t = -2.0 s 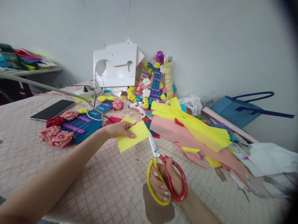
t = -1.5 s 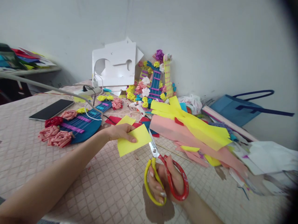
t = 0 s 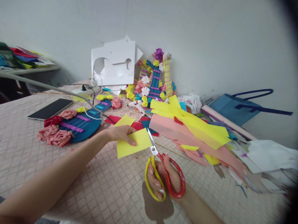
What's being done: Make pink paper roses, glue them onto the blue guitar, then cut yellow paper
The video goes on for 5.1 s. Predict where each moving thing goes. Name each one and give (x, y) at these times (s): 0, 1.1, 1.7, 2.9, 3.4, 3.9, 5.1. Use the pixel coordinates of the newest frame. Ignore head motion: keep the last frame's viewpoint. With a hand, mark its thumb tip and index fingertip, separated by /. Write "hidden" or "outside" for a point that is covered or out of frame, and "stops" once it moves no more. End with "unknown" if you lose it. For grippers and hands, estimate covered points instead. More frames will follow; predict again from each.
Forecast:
scissors with red and yellow handles: (159, 162) (167, 156) (175, 149) (177, 150) stops
small yellow paper rectangle: (134, 143) (124, 122) (131, 123) (125, 124) stops
long folded yellow paper sheet: (200, 128) (200, 128) (200, 128) (200, 128) (198, 125) (196, 124) (208, 155)
left hand: (137, 147)/(140, 145) (129, 117)/(124, 112) (133, 121)/(132, 119) (143, 137)/(144, 137) (146, 144)/(149, 145) (147, 147)/(150, 149) (161, 147)/(159, 127)
right hand: (166, 154)/(152, 172) (160, 158)/(166, 159) (175, 150)/(175, 144) (201, 143)/(200, 147) (193, 133)/(192, 132) (189, 122)/(188, 120) (202, 143)/(205, 152)

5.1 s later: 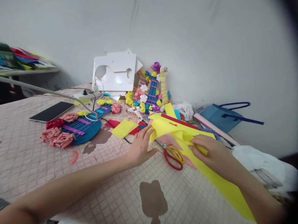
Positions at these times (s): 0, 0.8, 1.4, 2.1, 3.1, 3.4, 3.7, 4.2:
long folded yellow paper sheet: (193, 152) (199, 163) (189, 170) (150, 176) (139, 176) (139, 176) (142, 175) (140, 168)
left hand: (157, 150)/(156, 132) (150, 140)/(152, 141) (140, 157)/(145, 134) (114, 142)/(115, 142) (109, 184)/(122, 184) (114, 190)/(121, 186) (115, 185)/(120, 188) (106, 183)/(119, 180)
right hand: (192, 146)/(194, 154) (201, 163)/(204, 169) (188, 172)/(197, 179) (180, 173)/(180, 180) (172, 185)/(164, 178) (171, 180)/(165, 180) (173, 163)/(171, 167) (174, 151)/(171, 149)

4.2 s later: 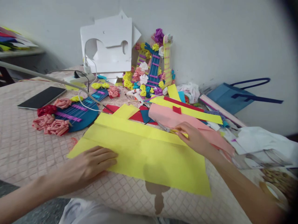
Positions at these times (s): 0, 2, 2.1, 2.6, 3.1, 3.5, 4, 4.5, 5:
scissors with red and yellow handles: (169, 130) (169, 130) (177, 136) (176, 132) (212, 129) (220, 160) (226, 172) (235, 175) (236, 179)
long folded yellow paper sheet: (142, 152) (140, 154) (140, 154) (139, 155) (133, 138) (129, 137) (128, 138) (125, 136) (127, 137)
right hand: (178, 134)/(174, 132) (191, 150)/(190, 147) (180, 143)/(181, 137) (175, 136)/(179, 133) (197, 135)/(204, 126) (204, 159)/(207, 151) (213, 173)/(212, 164) (221, 176)/(218, 165) (221, 181)/(218, 169)

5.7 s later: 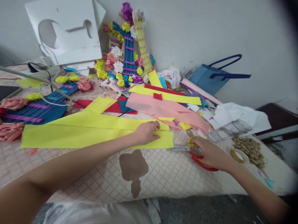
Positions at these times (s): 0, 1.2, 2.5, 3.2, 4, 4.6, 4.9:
scissors with red and yellow handles: (195, 152) (194, 153) (194, 153) (191, 153) (188, 153) stops
left hand: (158, 136)/(160, 130) (162, 145)/(172, 141) stops
right hand: (193, 155)/(191, 147) (194, 155)/(192, 148) (193, 155)/(193, 150) (190, 154)/(191, 150) (188, 154)/(188, 150) (186, 155)/(186, 150) (185, 157)/(187, 152)

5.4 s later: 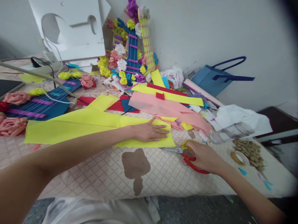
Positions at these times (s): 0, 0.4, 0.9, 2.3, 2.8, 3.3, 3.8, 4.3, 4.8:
scissors with red and yellow handles: (187, 154) (185, 153) (186, 153) (184, 153) (183, 152) (181, 152) (179, 152) stops
long folded yellow paper sheet: (102, 126) (103, 127) (105, 127) (106, 128) stops
right hand: (186, 158)/(186, 151) (183, 156)/(185, 150) (186, 156)/(186, 150) (182, 156)/(183, 149) (181, 157)/(183, 150) (179, 155)/(181, 150) (178, 157)/(179, 149) (177, 156)/(180, 151) (175, 157)/(178, 150)

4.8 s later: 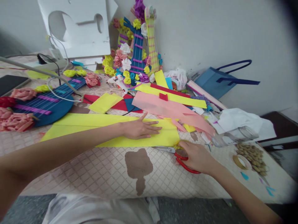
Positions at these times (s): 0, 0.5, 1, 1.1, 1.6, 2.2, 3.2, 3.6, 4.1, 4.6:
scissors with red and yellow handles: (179, 154) (177, 154) (176, 153) (177, 153) (176, 153) (174, 153) (171, 153) (168, 152) (168, 152) (163, 152)
left hand: (151, 137)/(162, 135) (150, 137)/(160, 136) (153, 138)/(162, 136) (153, 138)/(162, 136) (152, 138)/(162, 136) (152, 138)/(162, 136) (151, 136)/(161, 135) (139, 138)/(150, 136) (139, 138)/(150, 135) unknown
right hand: (178, 158)/(180, 151) (176, 157)/(180, 151) (175, 157)/(178, 150) (175, 156)/(178, 149) (174, 157)/(177, 150) (173, 157)/(176, 151) (171, 155)/(171, 149) (166, 157)/(169, 149) (167, 155)/(169, 149) (161, 156)/(164, 148)

